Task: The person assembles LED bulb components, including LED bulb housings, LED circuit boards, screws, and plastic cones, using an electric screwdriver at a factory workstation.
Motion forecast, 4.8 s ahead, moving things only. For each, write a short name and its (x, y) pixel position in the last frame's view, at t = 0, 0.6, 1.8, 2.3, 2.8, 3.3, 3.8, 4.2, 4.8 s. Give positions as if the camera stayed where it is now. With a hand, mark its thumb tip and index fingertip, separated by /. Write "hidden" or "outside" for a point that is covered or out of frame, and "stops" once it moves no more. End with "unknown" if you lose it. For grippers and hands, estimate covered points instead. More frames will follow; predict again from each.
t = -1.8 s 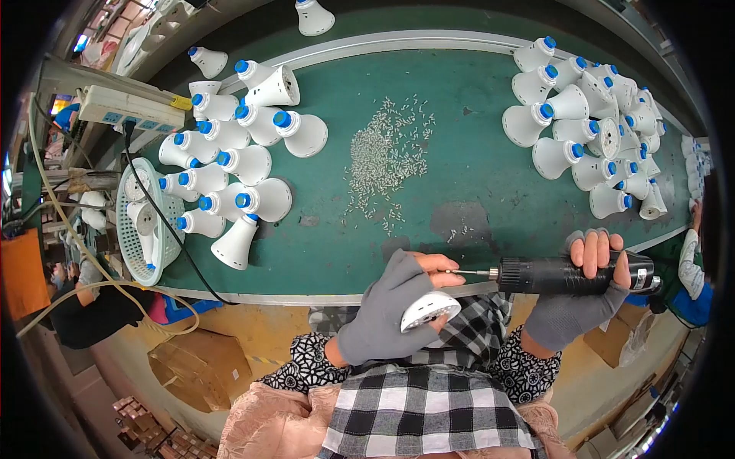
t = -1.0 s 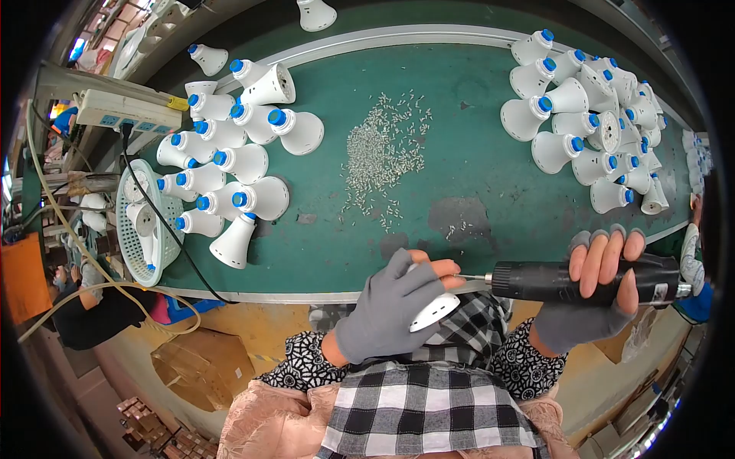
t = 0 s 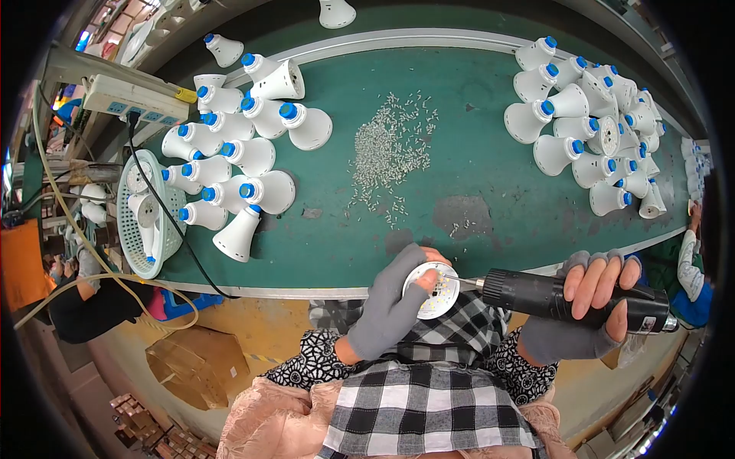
black electric screwdriver: (571, 299) (566, 295) (548, 355) (547, 350) (559, 335) (582, 265) (570, 248) (579, 254) (572, 261)
white LED bulb housing: (431, 290) (434, 293) hidden (439, 294) (439, 295) (416, 269) (423, 268) (452, 287) (455, 295)
right hand: (626, 306)/(627, 278) (615, 296)/(619, 275) (557, 402)/(593, 365) (561, 384)/(596, 352) (565, 367)/(602, 327) (626, 259)/(629, 245) (597, 233)/(601, 223) (626, 236)/(617, 232) (623, 241)/(616, 230)

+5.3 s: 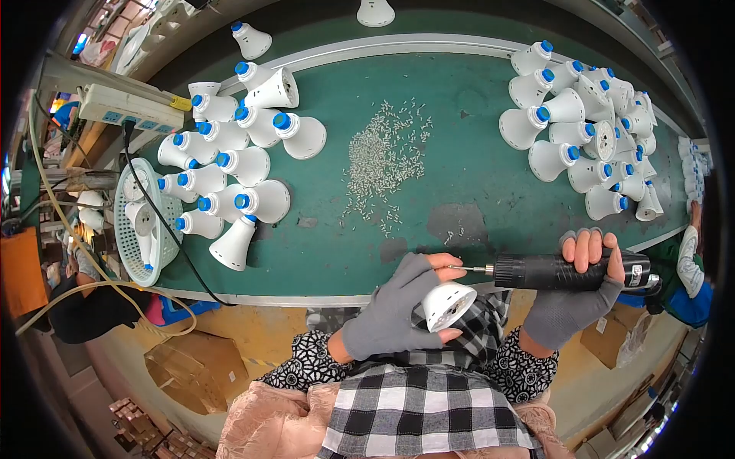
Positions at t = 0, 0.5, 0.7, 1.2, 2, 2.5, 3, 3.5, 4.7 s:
black electric screwdriver: (566, 272) (573, 274) (574, 275) (574, 297) (550, 355) (549, 345) (549, 343) (550, 354) (583, 258)
white LED bulb housing: (447, 305) (447, 309) (447, 307) (419, 274) (423, 291) (425, 294) (428, 294) (427, 292) (660, 171)
left hand: (456, 334)/(464, 272) (451, 330)/(466, 280) (450, 328)/(464, 280) (426, 285)/(413, 246) (436, 293)/(426, 267) (436, 293)/(428, 267) (438, 294)/(430, 267) (440, 294)/(428, 269) (654, 182)/(668, 166)
right hand: (619, 254)/(612, 241) (626, 261)/(620, 240) (621, 274)/(619, 248) (629, 296)/(626, 275) (584, 393)/(602, 355) (582, 372)/(602, 339) (574, 376)/(595, 342) (530, 387)/(575, 351) (571, 255)/(568, 244)

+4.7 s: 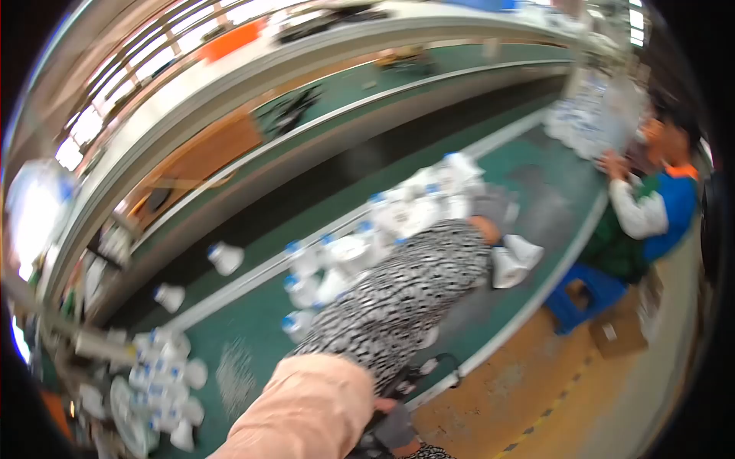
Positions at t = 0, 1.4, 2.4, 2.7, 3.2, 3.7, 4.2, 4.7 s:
black electric screwdriver: (396, 396) (295, 453) (299, 430) (310, 428) (326, 435) (321, 439) (312, 441) (306, 445)
white LED bulb housing: hidden (250, 447) (246, 449) (242, 446) outside outside outside outside
left hand: (507, 231)/(515, 195) outside/(242, 431) outside/(259, 442) (238, 456)/(258, 439) outside/(274, 453) outside/(276, 453) outside/(277, 453) outside/(278, 454)
right hand: (372, 403)/(369, 394) (287, 430)/(274, 417) (299, 417)/(301, 409) (312, 413)/(314, 407) (334, 417)/(331, 410) (329, 422)/(325, 415) (319, 426)/(315, 416) (311, 432)/(309, 421)

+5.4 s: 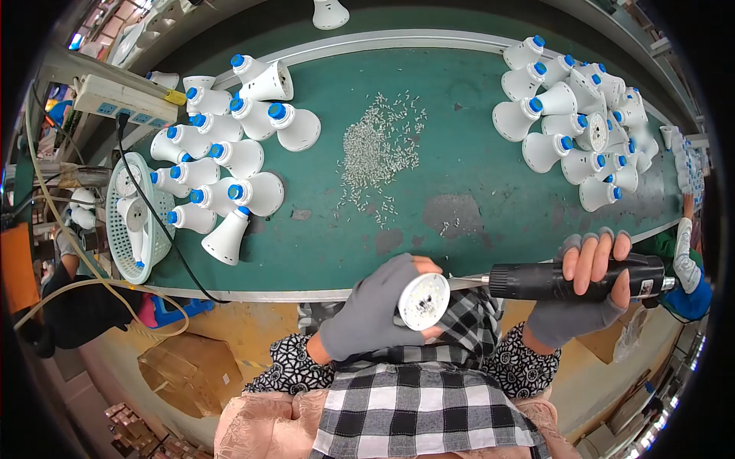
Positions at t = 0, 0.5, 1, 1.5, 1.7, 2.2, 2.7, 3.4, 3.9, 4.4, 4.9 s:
black electric screwdriver: (572, 280) (570, 275) (565, 273) (568, 280) (570, 283) (572, 292) (558, 308) (549, 322) (546, 323) (554, 320) (446, 271)
white LED bulb housing: (424, 302) (406, 300) (426, 313) (427, 314) (426, 314) (407, 281) (415, 290) (424, 293) (423, 294) (421, 292) (395, 255)
left hand: (436, 329)/(440, 271) (421, 332)/(425, 269) (429, 335)/(449, 282) (433, 339)/(448, 284) (434, 342)/(450, 287) (428, 313)/(418, 252) (431, 315)/(423, 259) (438, 315)/(431, 261) (437, 315)/(433, 263) (436, 315)/(429, 262) (404, 289)/(376, 231)
right hand: (627, 274)/(621, 253) (628, 262)/(621, 247) (623, 252)/(614, 237) (628, 269)/(620, 252) (629, 278)/(622, 258) (631, 291)/(625, 269) (614, 321)/(615, 292) (587, 346)/(603, 307) (563, 362)/(587, 311) (566, 341)/(588, 292) (415, 267)/(419, 233)

